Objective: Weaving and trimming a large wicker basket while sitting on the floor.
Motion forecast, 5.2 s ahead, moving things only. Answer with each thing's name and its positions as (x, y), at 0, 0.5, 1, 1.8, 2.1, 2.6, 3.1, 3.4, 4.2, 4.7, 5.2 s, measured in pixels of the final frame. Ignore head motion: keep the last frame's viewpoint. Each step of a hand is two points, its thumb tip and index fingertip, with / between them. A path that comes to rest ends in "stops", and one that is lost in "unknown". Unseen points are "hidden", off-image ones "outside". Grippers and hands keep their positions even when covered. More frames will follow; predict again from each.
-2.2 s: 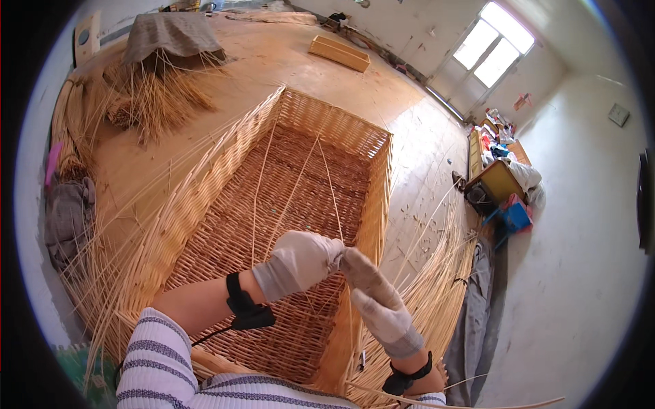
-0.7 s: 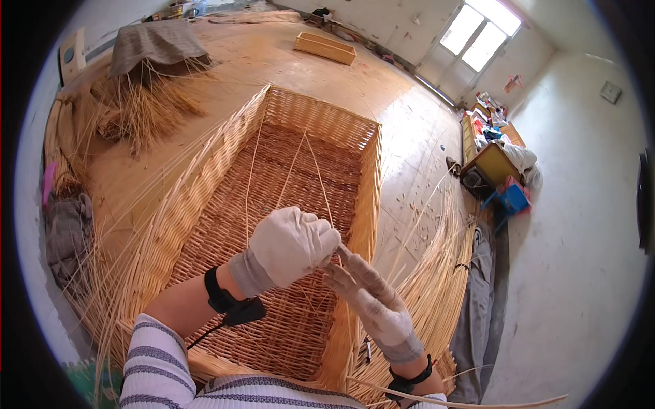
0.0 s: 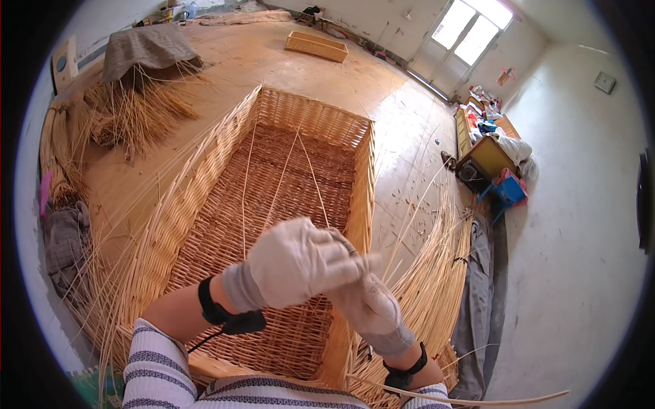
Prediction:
large wicker basket: (264, 233) (264, 233) (264, 233) (264, 233) (264, 233) (264, 233) (264, 233) (264, 233) (283, 248) (296, 246) (301, 244)
white work glove: (368, 302) (361, 304) (349, 312) (301, 237) (283, 176) (335, 240) (408, 317) (394, 326) (355, 346) stops
left hand: (344, 268)/(356, 257) (339, 271)/(342, 264) (339, 281)/(345, 273) (258, 160)/(258, 158) (295, 183)/(295, 175) (262, 192)/(277, 132) (336, 282)/(344, 272) (338, 269)/(344, 261) (334, 278)/(338, 269) (310, 304)/(316, 299) (339, 304)/(338, 303)
right hand: (370, 272)/(332, 242) (371, 279)/(324, 248) (355, 275)/(318, 253) (346, 275)/(324, 261) (319, 244)/(328, 200) (335, 247)/(331, 237) (428, 309)/(430, 297) (393, 384)/(381, 356) (281, 391)/(297, 324) (352, 322)/(366, 293) (352, 318)/(366, 294)

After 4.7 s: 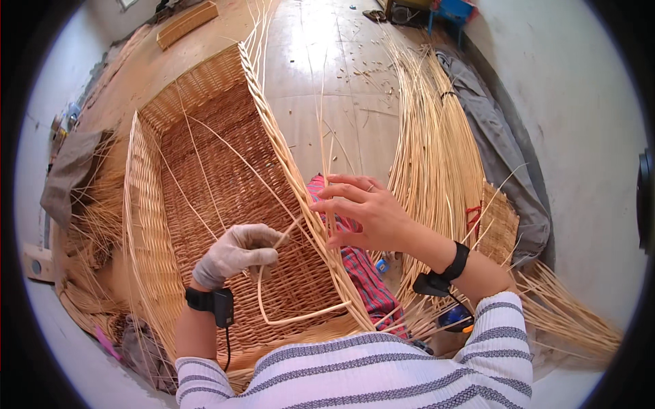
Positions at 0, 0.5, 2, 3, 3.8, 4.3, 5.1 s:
large wicker basket: (225, 210) (225, 206) (245, 254) (233, 230) (232, 236) (228, 226) (227, 221)
left hand: (276, 251)/(284, 240) (301, 233)/(306, 230) (326, 256)/(325, 203) (291, 223)/(305, 201) (328, 257)/(294, 202) (332, 252)/(295, 200) (316, 214)/(322, 233)
right hand: (328, 242)/(319, 205) (326, 238)/(323, 204) (338, 344)/(351, 291) (349, 206)/(352, 210) (312, 237)/(300, 209) (333, 214)/(344, 194) (357, 255)/(336, 243)

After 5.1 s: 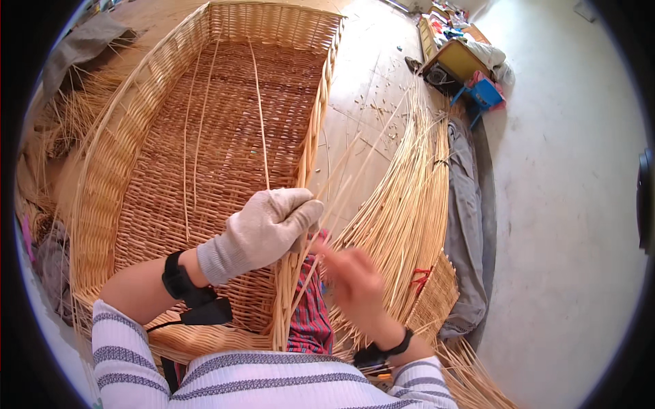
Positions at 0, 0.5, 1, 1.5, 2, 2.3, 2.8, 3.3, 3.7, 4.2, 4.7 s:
large wicker basket: (210, 174) (203, 163) (203, 163) (203, 163) (205, 167) (207, 169) (204, 175) (207, 175) (205, 173) (202, 163) (196, 171)
left hand: (314, 205)/(309, 225) (312, 231)/(320, 217) (317, 232)/(324, 218) (298, 220)/(302, 217) (266, 217)/(268, 213) (273, 205)/(270, 202) (284, 209)/(291, 198) (296, 218)/(294, 223) (292, 209)/(291, 221) (290, 156)/(295, 139) (312, 193)/(288, 130)
right hand: (332, 261)/(321, 240) (301, 200)/(299, 181) (334, 227)/(349, 232) (321, 214)/(334, 204) (281, 226)/(291, 199) (278, 220)/(285, 182) (284, 236)/(295, 191) (298, 288)/(303, 254) (283, 299)/(303, 282) (329, 167)/(322, 174) (292, 218)/(316, 210)

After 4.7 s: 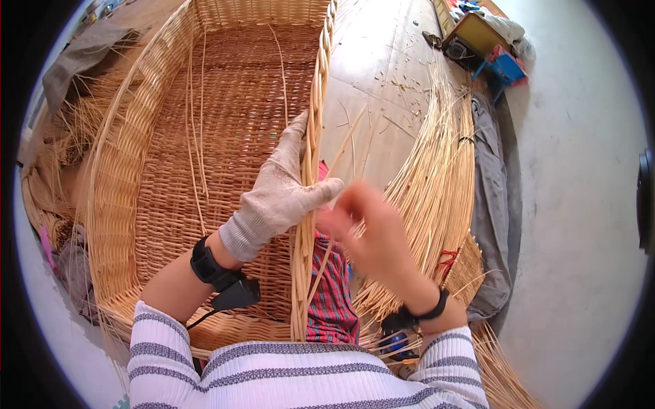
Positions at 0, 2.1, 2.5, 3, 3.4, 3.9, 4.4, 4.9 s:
large wicker basket: (213, 164) (208, 149) (216, 144) (213, 151) (220, 153) (226, 150) (228, 160) (220, 163)
left hand: (342, 182)/(312, 112) (331, 160)/(326, 157) (293, 143)/(296, 142) (296, 146)/(297, 142) (315, 135)/(309, 144) (307, 151)/(317, 162) (298, 142)/(309, 144) (328, 184)/(328, 178)
right hand: (320, 212)/(347, 200) (343, 164)/(354, 167) (307, 155)/(319, 132) (295, 159)/(312, 141) (304, 159)/(322, 143) (300, 283)/(332, 246) (281, 278)/(308, 242) (339, 147)/(341, 146)

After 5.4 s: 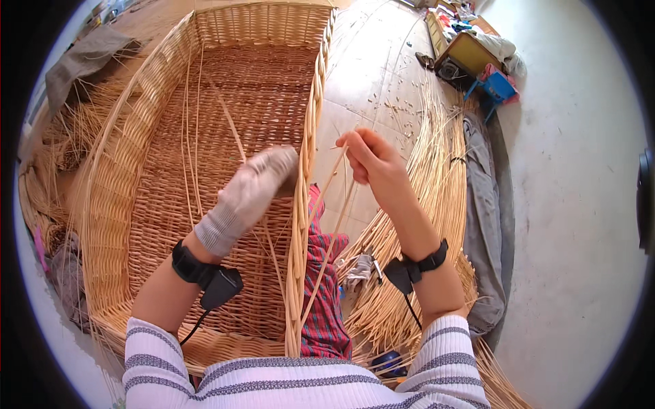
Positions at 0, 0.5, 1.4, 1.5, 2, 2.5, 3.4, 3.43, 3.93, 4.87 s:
left hand: (293, 161)/(305, 162) (322, 168)/(307, 126) (329, 149)/(319, 151) (329, 150)/(320, 153) (306, 134)/(310, 127) (286, 133)/(285, 133) (296, 140)/(306, 148) (296, 144)/(305, 150) (309, 139)/(310, 139) (324, 188)/(300, 139)
right hand: (341, 137)/(332, 148) (311, 134)/(307, 119) (344, 135)/(357, 129) (342, 140)/(357, 137) (318, 133)/(320, 124) (293, 152)/(304, 136) (298, 162)/(314, 152) (298, 169)/(318, 170) (290, 231)/(312, 213) (259, 297)/(268, 278)

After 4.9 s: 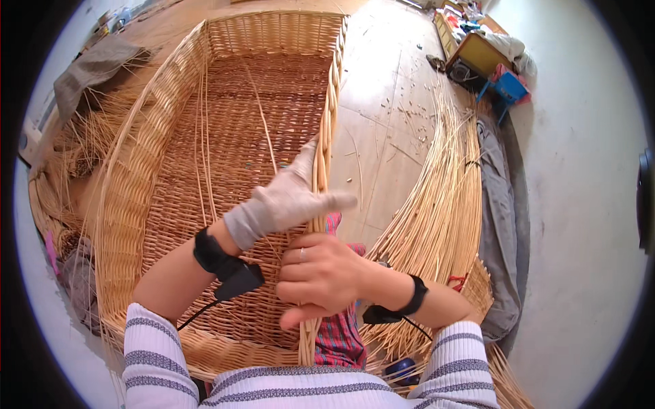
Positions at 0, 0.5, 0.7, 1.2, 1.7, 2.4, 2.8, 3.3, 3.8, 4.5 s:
large wicker basket: (220, 186) (226, 182) (229, 182) (233, 204) stops
white work glove: (375, 276) (375, 276) (375, 276) (375, 276) (371, 276) (359, 342) hidden hidden hidden hidden
red and white pruning shears: (394, 274) (394, 274) (394, 274) (394, 274) (394, 274) (394, 274) (394, 274) (373, 285) (318, 258) (218, 191)
bunch of thin wicker strands: (205, 153) (205, 153) (205, 153) (205, 153) (204, 150) hidden hidden (243, 169) (277, 150) (285, 121)
left hand: (343, 194)/(317, 144) (340, 221)/(311, 159) (325, 232)/(325, 175) (189, 155)/(184, 147) (213, 200)/(202, 180) (184, 186)/(186, 177) (208, 205)/(208, 187) (248, 176)/(250, 181) (279, 149)/(294, 158) (286, 118)/(286, 131)
right hand: (276, 304)/(286, 286) (283, 364)/(300, 334) (263, 356)/(286, 339) (411, 249)/(415, 252) (380, 276)/(388, 273) (359, 336)/(357, 337) (373, 299)/(377, 291) (382, 293)/(384, 291) (341, 301)/(336, 278) (335, 273)/(336, 300)

